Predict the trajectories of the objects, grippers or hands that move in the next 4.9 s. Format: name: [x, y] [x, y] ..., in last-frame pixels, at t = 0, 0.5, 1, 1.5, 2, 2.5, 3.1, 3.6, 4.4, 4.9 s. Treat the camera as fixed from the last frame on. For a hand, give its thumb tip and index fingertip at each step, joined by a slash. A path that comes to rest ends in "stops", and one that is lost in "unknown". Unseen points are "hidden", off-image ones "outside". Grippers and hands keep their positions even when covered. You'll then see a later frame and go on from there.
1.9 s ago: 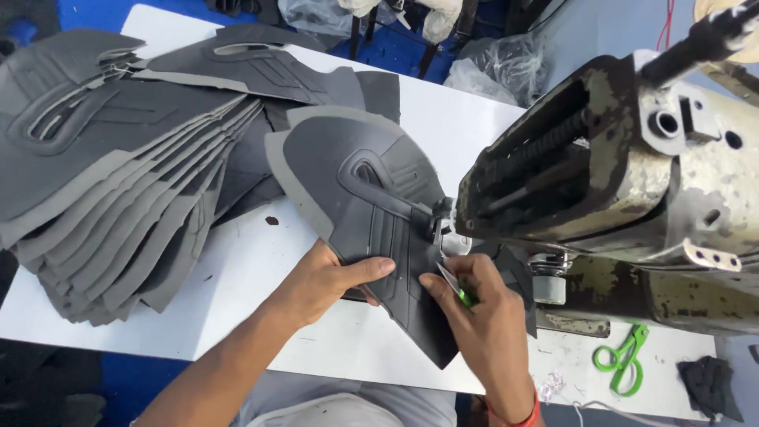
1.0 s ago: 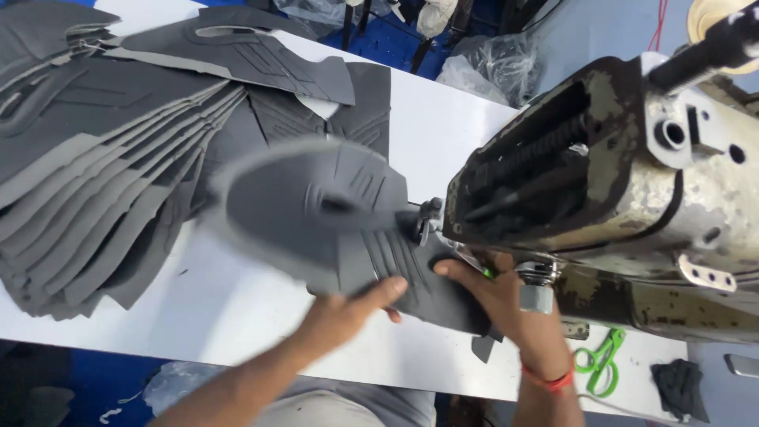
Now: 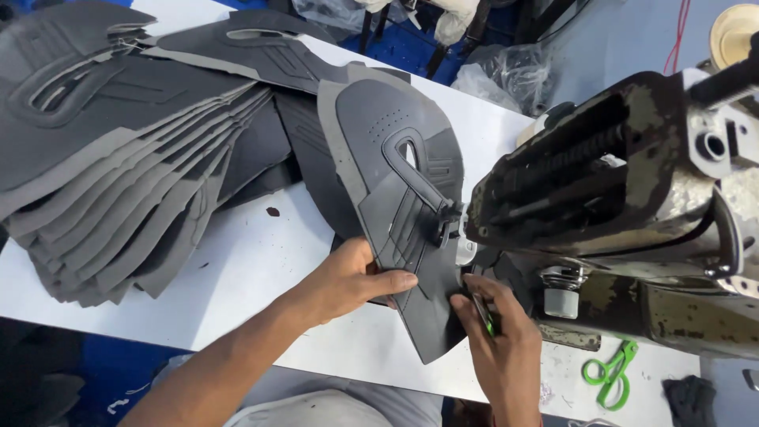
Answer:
dark grey shoe upper: [401, 204] [412, 194] [421, 170] [390, 119] [376, 115] [385, 128] [402, 187] stops
dark grey shoe upper: [95, 95] [95, 95] [95, 95] [95, 95] [95, 95] [95, 95] [95, 95] [95, 95] [113, 145] outside
green thread snips: [484, 314] [505, 318] [517, 279] [535, 264] [430, 349] [434, 345] [521, 277] [558, 360] [545, 364] [551, 379]
small dark fabric strip: hidden hidden hidden hidden hidden hidden hidden hidden [523, 317] [539, 332]
left hand: [413, 277]/[415, 274] [421, 264]/[412, 273] [428, 227]/[406, 226] [413, 161]/[417, 139] [405, 169]/[410, 136] [399, 163]/[404, 146] [111, 118]/[127, 109] [92, 51]/[28, 27] [180, 110]/[164, 91] [54, 27]/outside
right hand: [457, 297]/[471, 282] [474, 291]/[482, 281] [487, 256]/[491, 248] [515, 264]/[513, 240] [420, 346]/[420, 326] [421, 327]/[427, 323] [508, 283]/[526, 267] [536, 329]/[536, 323] [520, 343]/[527, 338] [521, 353]/[525, 348]

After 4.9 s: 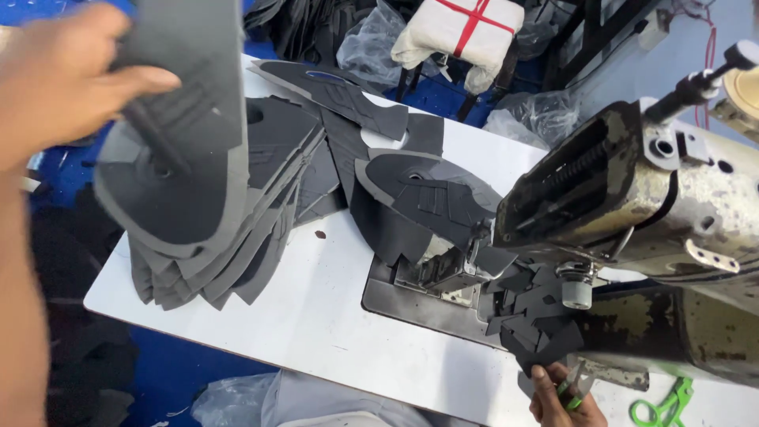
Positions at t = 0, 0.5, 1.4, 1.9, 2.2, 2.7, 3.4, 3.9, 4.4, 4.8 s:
dark grey shoe upper: [178, 130] [410, 330] [399, 332] [420, 335] [414, 332] [414, 328] [430, 317] [427, 291] [428, 267] [439, 257]
green thread snips: [572, 394] [589, 415] [465, 385] [498, 352] [486, 337] [487, 326] [493, 323] [489, 294] [497, 271] [504, 266]
small dark fabric strip: [555, 346] [551, 374] [430, 336] [430, 328] [425, 322] [425, 317] [441, 316] [439, 288] [442, 263] [447, 252]
left hand: [171, 86]/[135, 62] [397, 336]/[401, 325] [405, 334]/[400, 351] [412, 357]/[392, 355] [406, 346]/[383, 345] [409, 339]/[388, 338] [426, 350]/[419, 336] [425, 323]/[414, 316] [428, 291]/[421, 282] [437, 277]/[434, 269]
right hand: [539, 369]/[543, 363] [547, 384]/[550, 389] [430, 370]/[447, 354] [476, 338]/[489, 318] [459, 328]/[468, 312] [459, 321]/[467, 305] [451, 317]/[491, 315] [447, 292]/[495, 280] [449, 263]/[496, 252] [458, 260]/[496, 252]

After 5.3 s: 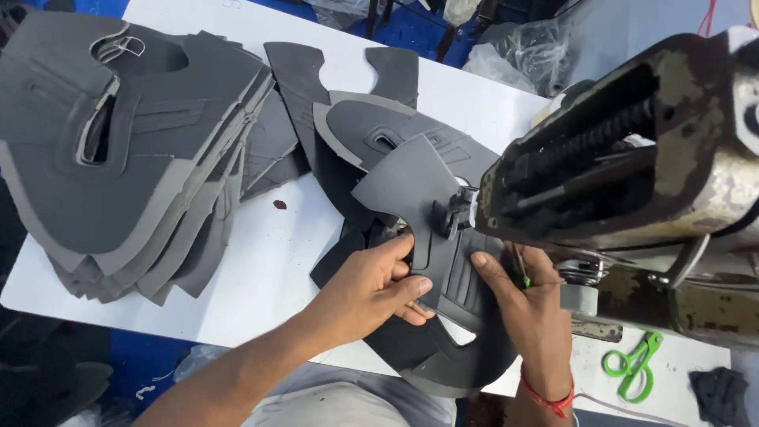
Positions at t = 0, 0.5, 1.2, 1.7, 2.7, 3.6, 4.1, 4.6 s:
dark grey shoe upper: [374, 133] [374, 133] [374, 133] [374, 133] [374, 133] [328, 154] [315, 77] [350, 60]
dark grey shoe upper: [429, 255] [426, 241] [429, 222] [430, 221] [402, 226] [395, 208] [412, 209] [409, 194]
green thread snips: [523, 273] [532, 259] hidden hidden [491, 286] [455, 325] [442, 298] [390, 270]
small dark fabric strip: [441, 243] [440, 226] [450, 165] [441, 163] hidden hidden hidden hidden
left hand: [427, 278]/[412, 277] [429, 258]/[423, 250] [434, 209]/[417, 205] [435, 209]/[417, 209] [368, 249]/[354, 199] [331, 166]/[393, 168] [340, 152]/[294, 170] [419, 120]/[360, 80]
right hand: [475, 259]/[489, 244] [503, 257]/[490, 235] [517, 212]/[528, 200] [532, 215]/[536, 204] [447, 266]/[458, 246] [476, 311]/[433, 306] [395, 285]/[435, 271] [346, 263]/[389, 258]

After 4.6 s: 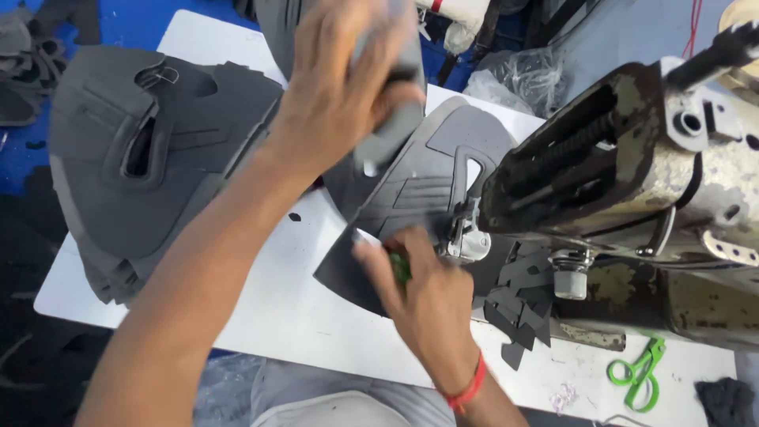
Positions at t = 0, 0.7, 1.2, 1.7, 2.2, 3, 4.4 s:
dark grey shoe upper: [374, 83] [350, 143] stops
dark grey shoe upper: [415, 202] [405, 230] [396, 229] [387, 239] [388, 278] [420, 206] [403, 132]
green thread snips: [398, 266] [480, 310] [478, 298] [487, 283] [518, 266] [485, 285] [544, 278]
left hand: [425, 132]/[378, 100] [408, 263]/[414, 238] [420, 277]/[421, 259] [404, 275]/[416, 258] [437, 328]/[448, 311] [426, 258]/[422, 250] [435, 194]/[446, 188]
right hand: [360, 258]/[397, 256] [439, 305]/[459, 263] [450, 287]/[473, 278] [451, 282]/[477, 275] [479, 279]/[493, 254] [455, 273]/[482, 284] [519, 277]/[517, 264]

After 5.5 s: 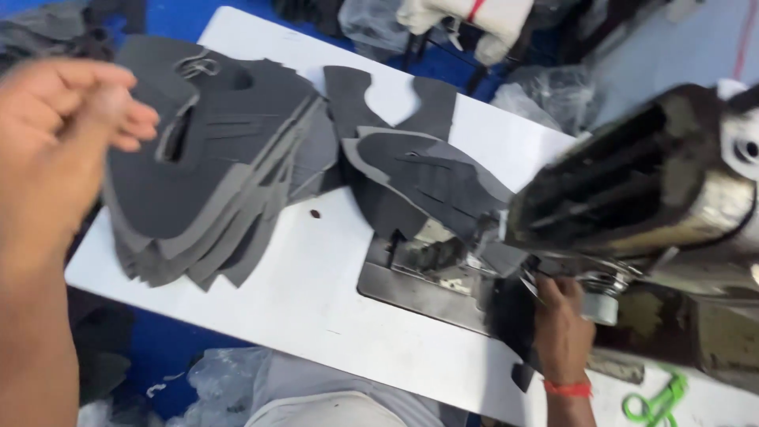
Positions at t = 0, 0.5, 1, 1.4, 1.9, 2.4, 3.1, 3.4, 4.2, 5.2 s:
dark grey shoe upper: [196, 136] [203, 141] [210, 142] [320, 246] [437, 331] [432, 330] [421, 327] [417, 321] [426, 329] [433, 328]
green thread snips: [534, 282] [595, 356] [567, 379] [605, 418] [517, 401] [494, 402] [483, 392] [477, 391] [516, 353] [513, 338]
small dark fabric strip: hidden hidden [539, 345] [563, 375] [474, 351] [458, 348] [450, 341] [449, 335] [448, 322] [452, 322]
left hand: [128, 90]/[133, 79] [244, 137]/[233, 91] [233, 128]/[192, 65] [332, 291]/[314, 296] [434, 354]/[434, 362] [425, 347]/[417, 367] [422, 344]/[413, 358] [428, 362]/[409, 357] [425, 349]/[404, 351] [436, 353]/[428, 334]
right hand: [543, 302]/[538, 279] [572, 329]/[586, 333] [534, 359]/[539, 359] [562, 387]/[561, 384] [476, 382]/[498, 360] [458, 377]/[482, 355] [449, 369]/[467, 355] [447, 367]/[468, 354] [486, 342]/[496, 316] [468, 326]/[510, 319]

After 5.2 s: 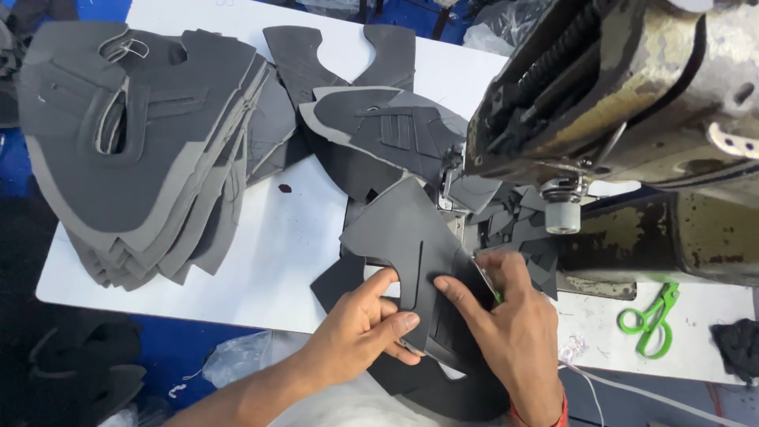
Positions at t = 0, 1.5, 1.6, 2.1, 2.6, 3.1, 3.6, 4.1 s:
dark grey shoe upper: [413, 291] [415, 219] [414, 213] [420, 210] [424, 190] [424, 179] [422, 177] [419, 186]
green thread snips: [490, 285] [492, 206] [501, 217] [518, 225] hidden hidden hidden hidden
small dark fabric strip: [427, 279] [424, 195] [425, 193] [429, 194] [434, 154] [441, 120] [424, 119] hidden
left hand: [414, 312]/[406, 296] [411, 225]/[403, 198] [411, 223]/[401, 191] [412, 225]/[405, 184] [418, 191]/[413, 157] [426, 153]/[410, 152] [421, 152]/[403, 160] [430, 99]/[398, 60]
right hand: [442, 280]/[485, 266] [458, 214]/[468, 201] [485, 227]/[459, 205] [470, 220]/[492, 198] [512, 196]/[485, 170] [505, 176]/[510, 149] [519, 173]/[523, 153] [543, 187]/[544, 170]

